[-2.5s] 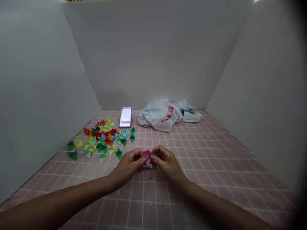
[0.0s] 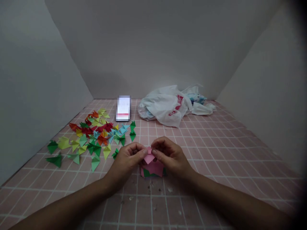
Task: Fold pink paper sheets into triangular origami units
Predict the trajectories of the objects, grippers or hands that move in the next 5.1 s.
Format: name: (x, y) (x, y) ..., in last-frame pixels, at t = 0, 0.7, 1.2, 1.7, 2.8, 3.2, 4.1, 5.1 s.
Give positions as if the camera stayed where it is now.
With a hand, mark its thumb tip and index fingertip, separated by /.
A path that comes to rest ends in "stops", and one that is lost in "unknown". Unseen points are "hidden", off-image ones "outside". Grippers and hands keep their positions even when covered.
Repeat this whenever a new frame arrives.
right hand: (152, 151)/(152, 149) (158, 143)/(158, 140) unknown

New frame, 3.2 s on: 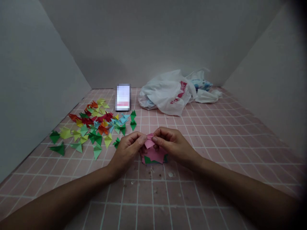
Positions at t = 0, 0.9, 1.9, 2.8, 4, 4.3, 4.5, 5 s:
left hand: (148, 136)/(147, 146) (150, 138)/(148, 146) (153, 141)/(148, 148) (150, 136)/(148, 144) (147, 136)/(143, 143) (149, 137)/(145, 143) (150, 138)/(145, 142) (151, 141)/(148, 146)
right hand: (151, 138)/(155, 144) (153, 137)/(156, 143) (151, 140)/(156, 146) (152, 138)/(157, 144) (150, 145)/(150, 148) (153, 143)/(151, 148) (156, 139)/(155, 142) (155, 138)/(158, 143)

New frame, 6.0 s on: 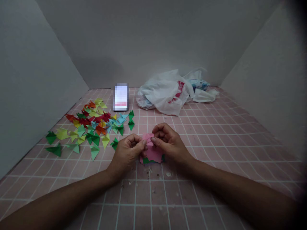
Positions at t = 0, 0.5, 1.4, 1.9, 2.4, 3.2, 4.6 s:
right hand: (150, 139)/(154, 134) (146, 144)/(148, 132) (146, 143)/(150, 143) (151, 134)/(153, 145) (151, 134)/(155, 143) (145, 144)/(151, 151) (147, 141)/(152, 152)

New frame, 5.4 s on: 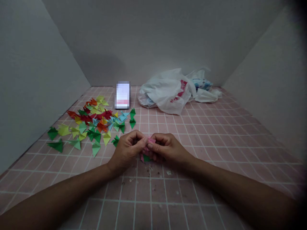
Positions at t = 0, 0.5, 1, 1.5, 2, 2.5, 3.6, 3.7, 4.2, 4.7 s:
small folded pink paper: (150, 142) (153, 136) (147, 136) (149, 141) stops
left hand: (148, 139)/(145, 144) (152, 143)/(152, 138) (149, 137)/(148, 139) (151, 139)/(149, 143) (150, 139)/(147, 137) (146, 140)/(144, 139) (148, 136)/(146, 139) (148, 136)/(146, 140) (148, 137)/(149, 142) (149, 137)/(148, 143)
right hand: (146, 145)/(152, 151) (153, 139)/(156, 144) (150, 141)/(152, 138) (149, 141)/(155, 142) (150, 139)/(153, 137) (153, 142)/(154, 140) (152, 139)/(152, 138) (152, 139)/(153, 139) (151, 137)/(154, 142) (151, 136)/(154, 140)

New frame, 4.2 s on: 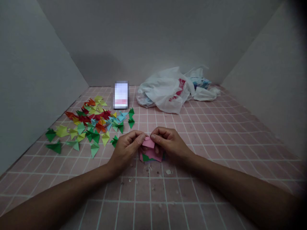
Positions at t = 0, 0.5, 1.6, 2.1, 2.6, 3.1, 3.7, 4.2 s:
right hand: (149, 137)/(153, 142) (150, 135)/(153, 140) (149, 139)/(151, 138) (149, 139)/(149, 136) (150, 140)/(150, 140) (151, 140)/(150, 141) (150, 140)/(150, 138) (149, 139)/(151, 142)

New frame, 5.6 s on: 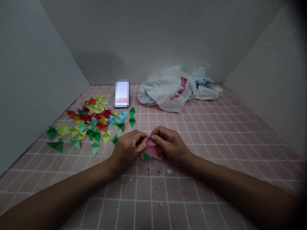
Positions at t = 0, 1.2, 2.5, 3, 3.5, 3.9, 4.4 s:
left hand: (146, 138)/(148, 141) (148, 137)/(145, 142) (150, 140)/(148, 145) (152, 140)/(149, 144) (154, 141)/(150, 142) (151, 136)/(145, 139) (152, 138)/(147, 139)

